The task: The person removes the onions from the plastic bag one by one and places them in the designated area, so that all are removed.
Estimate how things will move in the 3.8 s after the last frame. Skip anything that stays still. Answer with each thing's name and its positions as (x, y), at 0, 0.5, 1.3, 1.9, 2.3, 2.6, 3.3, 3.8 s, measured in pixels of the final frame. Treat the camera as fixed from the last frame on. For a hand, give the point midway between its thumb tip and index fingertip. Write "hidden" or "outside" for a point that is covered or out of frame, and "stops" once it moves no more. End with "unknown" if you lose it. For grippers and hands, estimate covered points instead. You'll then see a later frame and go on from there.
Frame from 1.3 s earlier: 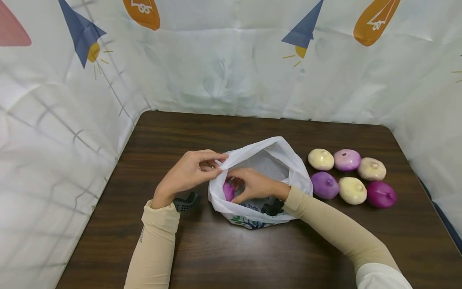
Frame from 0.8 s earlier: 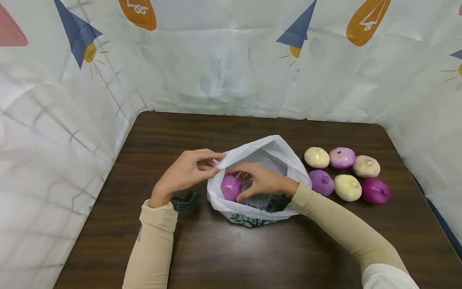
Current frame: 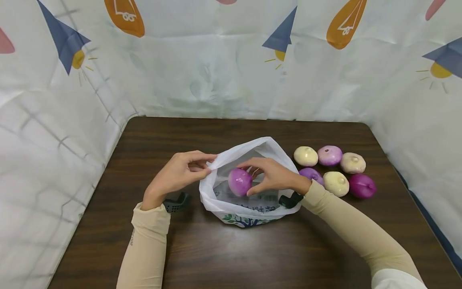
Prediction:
purple and white onion: (240, 181) (254, 178) (289, 169) (320, 163) (344, 161) (360, 161) (383, 161) (382, 167)
right hand: (235, 183) (249, 179) (285, 170) (317, 165) (343, 162) (359, 161) (383, 162) (382, 167)

